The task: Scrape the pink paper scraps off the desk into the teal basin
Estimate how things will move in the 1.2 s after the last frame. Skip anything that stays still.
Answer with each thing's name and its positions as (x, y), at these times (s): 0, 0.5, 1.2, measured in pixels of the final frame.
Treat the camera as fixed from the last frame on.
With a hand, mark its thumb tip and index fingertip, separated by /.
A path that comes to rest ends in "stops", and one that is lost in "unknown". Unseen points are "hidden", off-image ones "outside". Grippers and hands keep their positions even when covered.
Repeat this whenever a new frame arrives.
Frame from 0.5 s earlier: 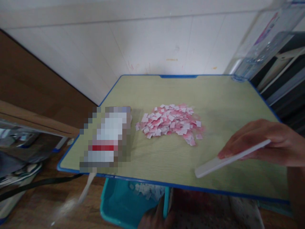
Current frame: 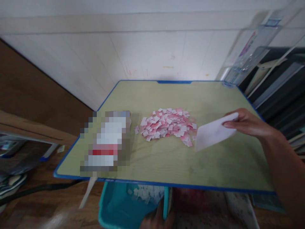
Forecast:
white plastic scraper: (215, 132) (213, 144) (212, 164)
right hand: (224, 126)/(219, 128) (219, 140)/(216, 141) (220, 162)/(218, 163)

